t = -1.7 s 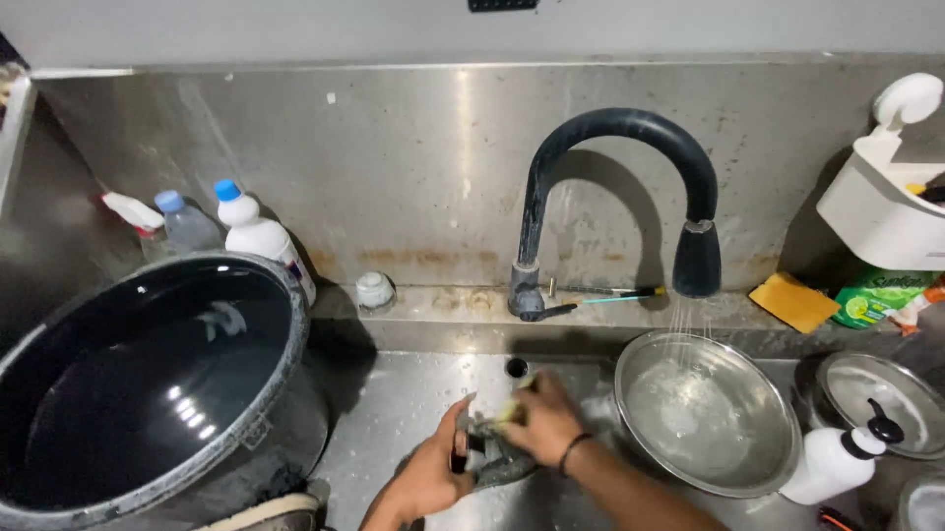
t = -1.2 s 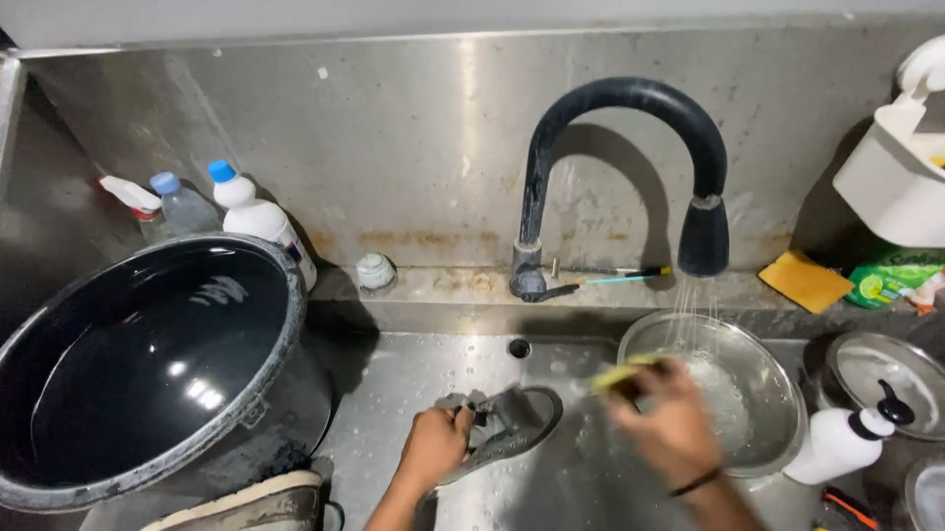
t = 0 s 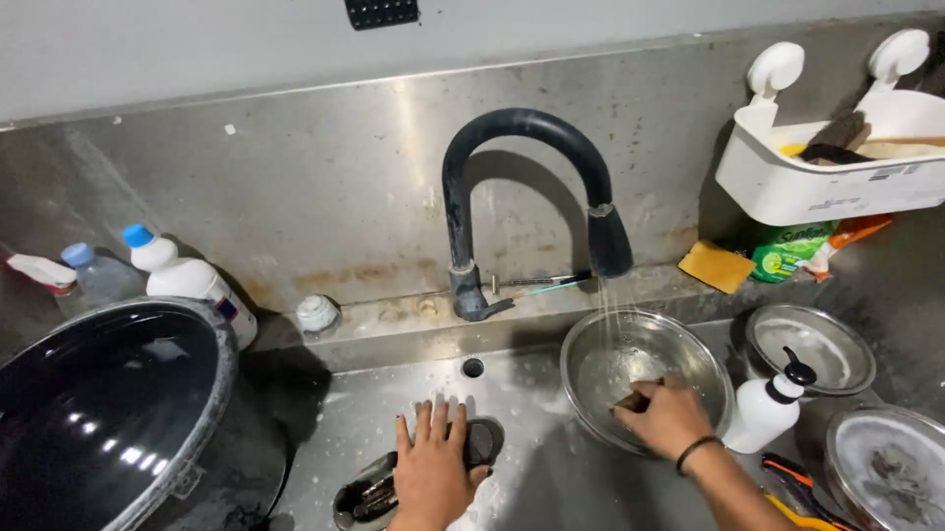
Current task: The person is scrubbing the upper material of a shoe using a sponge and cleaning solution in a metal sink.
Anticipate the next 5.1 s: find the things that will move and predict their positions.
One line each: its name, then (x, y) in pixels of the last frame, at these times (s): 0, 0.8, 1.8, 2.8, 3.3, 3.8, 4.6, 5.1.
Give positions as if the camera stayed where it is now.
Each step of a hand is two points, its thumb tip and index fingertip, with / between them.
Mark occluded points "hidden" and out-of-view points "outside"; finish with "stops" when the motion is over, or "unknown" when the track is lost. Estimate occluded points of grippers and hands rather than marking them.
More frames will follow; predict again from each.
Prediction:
grey sneaker: (399, 479) (436, 450) (470, 431) (435, 478) (417, 472) (417, 468) (441, 488) (444, 482)
wooden block brush with yellow bristles: (635, 400) (459, 431) (458, 443) (595, 379) (428, 458) (427, 456) (480, 439) (456, 482)
left hand: (489, 469)/(462, 404) (414, 478)/(423, 474) (448, 440)/(468, 439) outside/(406, 471) outside/(404, 460) outside/(407, 459) (436, 459)/(431, 418) (422, 465)/(436, 424)
right hand: (615, 411)/(634, 386) (456, 443)/(469, 445) (470, 459)/(463, 448) (587, 398)/(598, 370) (440, 491)/(440, 451) (456, 435)/(456, 424) (500, 468)/(490, 432) (460, 506)/(456, 497)

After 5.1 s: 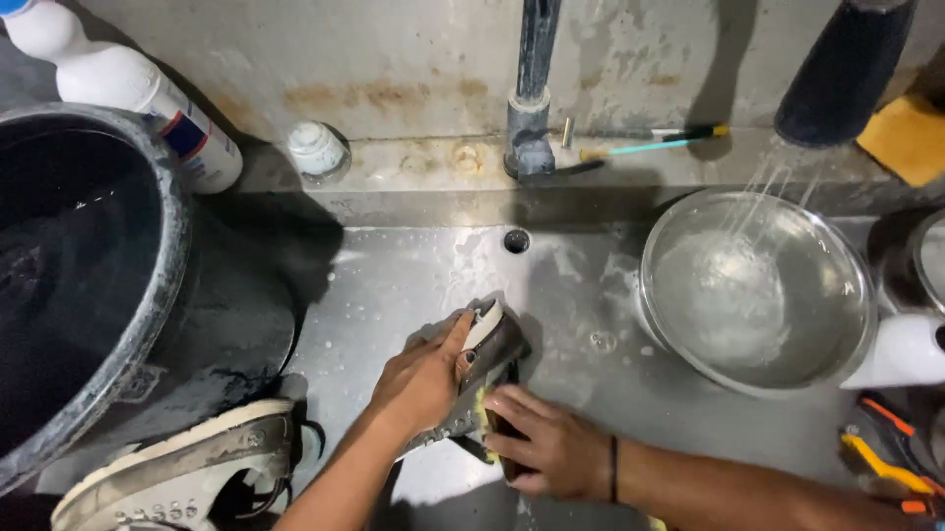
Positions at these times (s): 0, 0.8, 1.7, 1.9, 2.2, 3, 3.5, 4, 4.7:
grey sneaker: (472, 381) (471, 385) (470, 395) (475, 390) (485, 374) (476, 374) (467, 361) (497, 363) (480, 368)
wooden block brush with yellow bristles: (499, 428) (502, 430) (530, 309) (536, 412) (619, 427) (619, 444) stops
white pump bottle with black top: (901, 353) (901, 353) (901, 353) (901, 353) (901, 353) outside (555, 475) (592, 458) (865, 406)
left hand: (448, 362)/(468, 315) (458, 357)/(474, 310) (450, 359)/(482, 308) (462, 355)/(479, 311) (486, 395)/(476, 346) (506, 414)/(462, 341) (486, 396)/(452, 331) (494, 401)/(465, 333) (490, 403)/(458, 331)
right hand: (495, 431)/(489, 417) (524, 434)/(496, 405) (511, 368)/(522, 366) (540, 461)/(537, 414) (623, 453)/(613, 402) outside (542, 428)/(539, 369) (607, 414)/(620, 359) (907, 412)/outside

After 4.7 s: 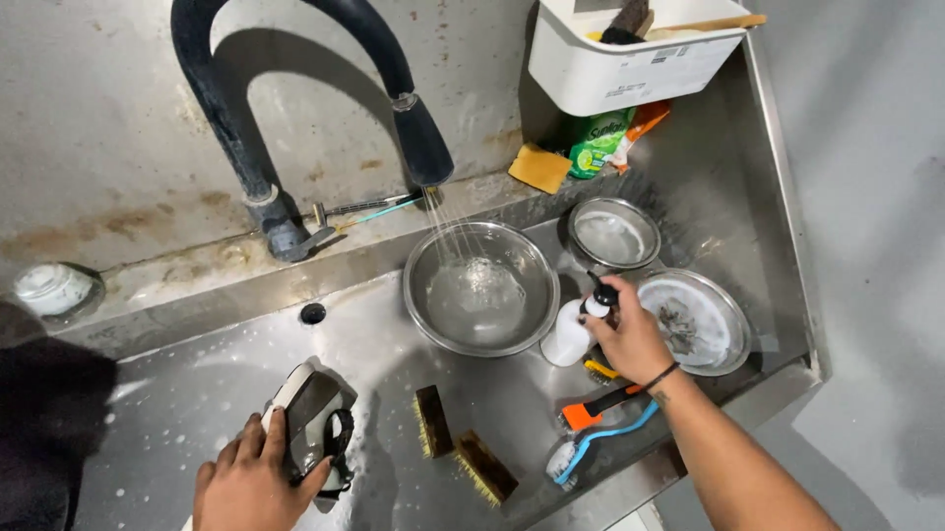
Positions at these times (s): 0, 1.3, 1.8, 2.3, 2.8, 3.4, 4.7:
grey sneaker: (307, 435) (292, 437) (245, 444) (256, 432) (258, 430) (259, 442) (239, 490)
slim orange and black brush: hidden (470, 295) (274, 421) (282, 374) (278, 442) (451, 277) (263, 296)
left hand: (327, 463)/(274, 410) (323, 455)/(258, 411) (279, 485)/(233, 401) (280, 478)/(243, 398) (283, 480)/(243, 399) (293, 457)/(232, 414) (388, 440)/(374, 405)
right hand: (590, 321)/(603, 280) (516, 319)/(500, 299) (300, 366)/(324, 381) (291, 370)/(318, 374) (304, 383)/(319, 395) (476, 296)/(477, 305) (289, 312)/(299, 327)

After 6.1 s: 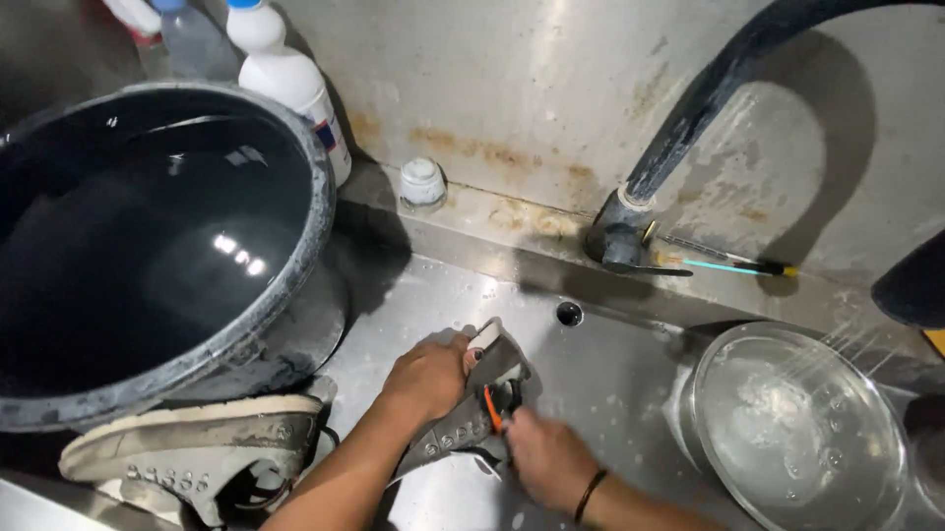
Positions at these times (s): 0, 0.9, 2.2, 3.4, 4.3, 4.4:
grey sneaker: (465, 410) (472, 411) (479, 405) (484, 403) (471, 428) (473, 425)
slim orange and black brush: (496, 410) (530, 359) (546, 358) (482, 445) (747, 437) (753, 428)
left hand: (472, 354)/(466, 339) (478, 355)/(473, 334) (478, 354)/(474, 334) (475, 338)/(474, 348) (500, 385)/(487, 327) (497, 384)/(493, 346)
right hand: (516, 421)/(527, 429) (533, 397)/(536, 415) (555, 404)/(555, 413) (499, 476)/(500, 484) (836, 482)/(797, 459) (774, 465)/(769, 452)

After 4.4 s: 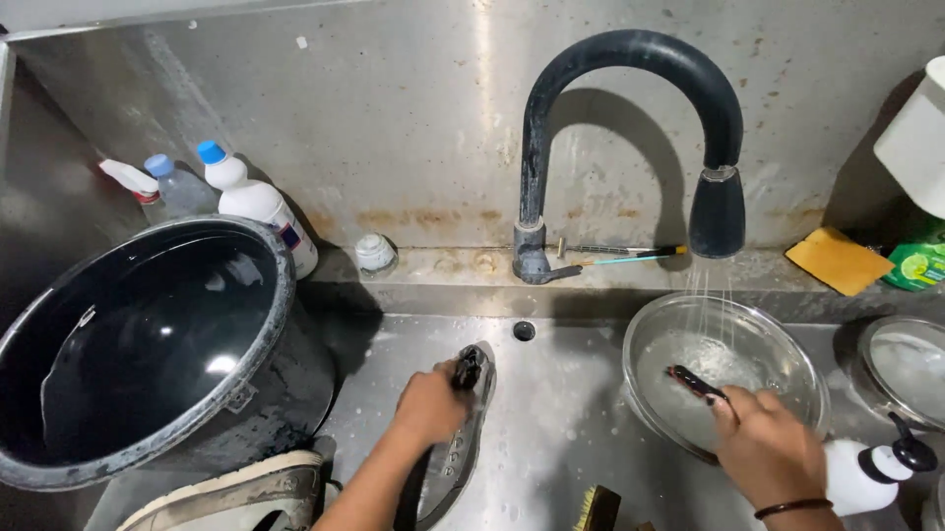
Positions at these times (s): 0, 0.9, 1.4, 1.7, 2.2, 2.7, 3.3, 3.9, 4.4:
grey sneaker: (455, 442) (483, 466) (485, 458) (484, 462) (486, 471) (493, 461) stops
slim orange and black brush: (694, 383) (495, 396) (484, 390) (475, 429) (480, 448) (665, 368) (490, 412) (504, 419) (495, 399)
left hand: (462, 397)/(456, 369) (444, 472)/(462, 393) (447, 462)/(469, 388) (444, 464)/(465, 393) (443, 457)/(473, 405) (465, 424)/(477, 401) (462, 443)/(486, 408) (469, 443)/(474, 398) (472, 441)/(479, 397)
right hand: (718, 409)/(715, 401) (508, 387)/(525, 404) (505, 373)/(515, 382) (496, 385)/(508, 397) (504, 407)/(520, 417) (686, 360)/(705, 389) (506, 385)/(519, 394) (508, 398)/(526, 405) (507, 376)/(514, 389)

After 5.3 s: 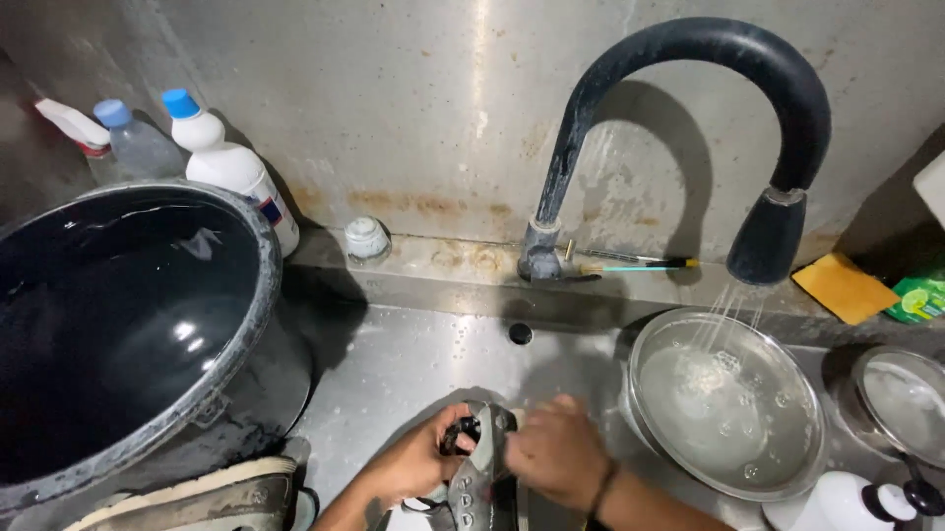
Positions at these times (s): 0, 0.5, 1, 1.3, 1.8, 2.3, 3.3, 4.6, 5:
grey sneaker: (484, 479) (492, 486) (485, 495) (485, 489) (474, 485) (486, 490) (496, 516) (502, 490) (497, 459)
wooden block brush with yellow bristles: (596, 528) (596, 528) (596, 528) (596, 528) (596, 528) (596, 528) (524, 420) (695, 394) (605, 407)
slim orange and black brush: (503, 440) (575, 419) (487, 456) (481, 448) (604, 468) hidden hidden hidden hidden
left hand: (463, 462)/(470, 413) (461, 474)/(473, 412) (455, 482)/(481, 414) (459, 488)/(485, 422) (443, 470)/(460, 415) (451, 464)/(468, 403) (465, 481)/(504, 414) (476, 458)/(500, 465) (475, 494)/(521, 518)
right hand: (521, 441)/(545, 457) (609, 421)/(625, 439) (512, 415)/(528, 428) (503, 417)/(516, 429) (617, 490)/(624, 481) outside/(618, 479) (504, 468)/(498, 451) (680, 416)/(688, 377) (568, 455)/(575, 425)

